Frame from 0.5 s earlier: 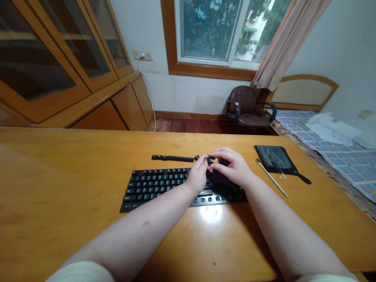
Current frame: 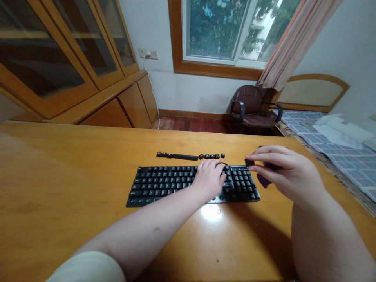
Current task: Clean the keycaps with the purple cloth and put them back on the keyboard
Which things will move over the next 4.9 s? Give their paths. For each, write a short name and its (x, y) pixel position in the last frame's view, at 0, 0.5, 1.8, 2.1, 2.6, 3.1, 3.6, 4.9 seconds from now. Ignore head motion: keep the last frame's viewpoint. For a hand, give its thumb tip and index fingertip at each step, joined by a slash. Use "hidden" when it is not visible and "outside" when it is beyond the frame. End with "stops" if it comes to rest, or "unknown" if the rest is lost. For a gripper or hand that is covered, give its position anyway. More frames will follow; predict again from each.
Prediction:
purple cloth: (266, 177) hidden hidden (254, 192) (245, 182) (235, 170) (229, 166) (221, 168)
black keycap: (249, 162) (227, 198) stops
black keycap: (223, 155) (223, 155) (223, 155) (223, 155) (223, 155) (218, 159) (213, 157) (213, 159)
left hand: (226, 175)/(225, 167) (222, 176)/(220, 166) (222, 175)/(220, 166) (222, 175)/(219, 165) (223, 176)/(219, 164) (211, 156)/(215, 165) (212, 156)/(214, 161) (212, 158)/(215, 161)
right hand: (248, 168)/(244, 161) (232, 199)/(229, 197) (229, 202)/(231, 207) (236, 163)/(233, 161) (223, 158)/(222, 155) (220, 163)/(219, 153) (226, 157)/(221, 152) (218, 156)/(217, 156)

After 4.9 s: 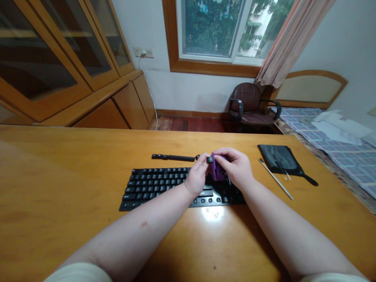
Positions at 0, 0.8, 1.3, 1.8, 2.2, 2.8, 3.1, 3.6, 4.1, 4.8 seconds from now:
purple cloth: (218, 169) (220, 169) (217, 170) (216, 172) (214, 172) (214, 171) (214, 174) (220, 179) (257, 171) (244, 221)
black keycap: (209, 160) (209, 159) (209, 160) (210, 161) (207, 158) (208, 158) (208, 158) (208, 158) (236, 166) (219, 199)
left hand: (209, 159)/(212, 162) (208, 159)/(210, 166) (209, 160)/(213, 162) (209, 158)/(212, 166) (206, 161)/(209, 161) (208, 160)/(211, 162) (211, 161)/(216, 164) (208, 158)/(211, 162) (221, 168)/(226, 163) (213, 171)/(215, 168)
right hand: (215, 157)/(214, 156) (218, 153)/(215, 151) (211, 165)/(208, 156) (210, 163)/(214, 160) (207, 165)/(210, 164) (213, 159)/(217, 162) (214, 160)/(218, 163) (214, 159)/(214, 154) (233, 172)/(229, 165) (222, 201)/(219, 198)

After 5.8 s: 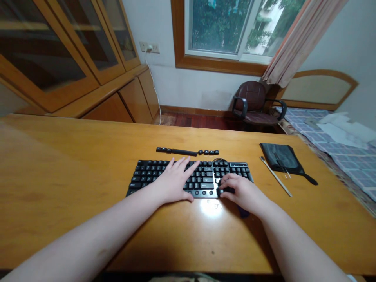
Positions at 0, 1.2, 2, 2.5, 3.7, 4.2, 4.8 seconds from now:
purple cloth: (243, 211) (243, 212) (242, 207) (243, 208) (243, 217) (247, 185) hidden
black keycap: (219, 192) (219, 188) (221, 185) (227, 180) (220, 187) stops
left hand: (193, 201)/(199, 162) (193, 193)/(196, 164) (196, 192)/(197, 163) stops
right hand: (222, 194)/(219, 190) (222, 190)/(219, 187) (225, 185)/(221, 182) (228, 181)/(226, 176) (223, 188)/(220, 190) (227, 154)/(225, 152) (219, 153)/(217, 153)

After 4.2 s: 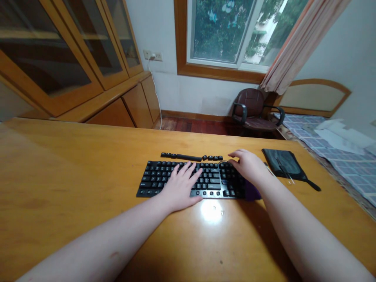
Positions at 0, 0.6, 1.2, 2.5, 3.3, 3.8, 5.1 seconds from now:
purple cloth: (252, 191) hidden hidden (199, 193) (200, 193) (201, 195) (207, 191)
black keycap: (220, 157) (220, 158) (202, 171) (197, 179) (195, 178) (195, 177) (200, 181)
left hand: (201, 199)/(202, 170) (202, 199)/(203, 171) (196, 177)/(197, 184) (199, 180)/(199, 182) (196, 181)/(197, 183) (195, 179)/(194, 182) (198, 181)/(198, 187)
right hand: (230, 160)/(228, 158) (222, 159)/(220, 159) (208, 174)/(201, 169) (199, 185)/(197, 186) (201, 182)/(198, 177) (201, 182)/(202, 175) (207, 176)/(206, 173)

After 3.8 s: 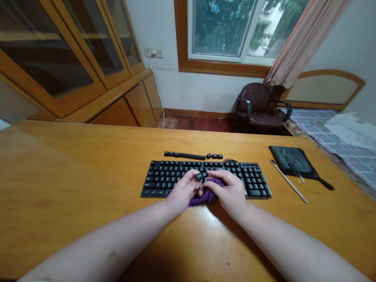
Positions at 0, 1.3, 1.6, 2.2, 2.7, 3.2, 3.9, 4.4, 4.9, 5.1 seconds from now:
purple cloth: (206, 194) (212, 191) (205, 192) (205, 191) (209, 195) (210, 201) hidden hidden hidden hidden
black keycap: (200, 176) (205, 180) (203, 180) (199, 179) (198, 179) (204, 184) (226, 192) stops
left hand: (200, 179)/(199, 182) (203, 181)/(203, 186) (202, 180)/(203, 184) (201, 179)/(202, 182) (199, 181)/(199, 184) (202, 185)/(203, 193) (207, 197)/(206, 172) stops
right hand: (206, 181)/(207, 174) (212, 175)/(211, 172) (203, 189)/(196, 178) (208, 185)/(199, 174) (212, 181)/(204, 172) (205, 189)/(199, 182) (229, 194)/(227, 192) (228, 194)/(224, 194) (228, 195)/(226, 199) (226, 196)/(227, 202)

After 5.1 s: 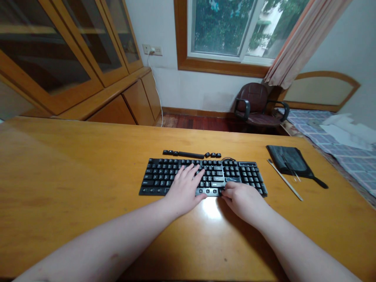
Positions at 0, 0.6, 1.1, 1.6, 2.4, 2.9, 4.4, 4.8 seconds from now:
purple cloth: hidden (243, 182) (240, 180) (229, 181) (200, 186) stops
black keycap: (219, 155) (219, 155) (221, 153) (193, 173) (188, 167) (194, 175) stops
left hand: (205, 195)/(204, 171) (205, 195)/(205, 171) (206, 193)/(205, 170) (190, 171)/(194, 176) (190, 168)/(191, 169) (197, 175)/(200, 172) stops
right hand: (224, 194)/(225, 200) (224, 156)/(222, 152) (223, 154)/(222, 153) (195, 175)/(192, 171) (199, 173)/(200, 165) (193, 180)/(198, 179) (197, 179)/(194, 174) (193, 184)/(201, 178)

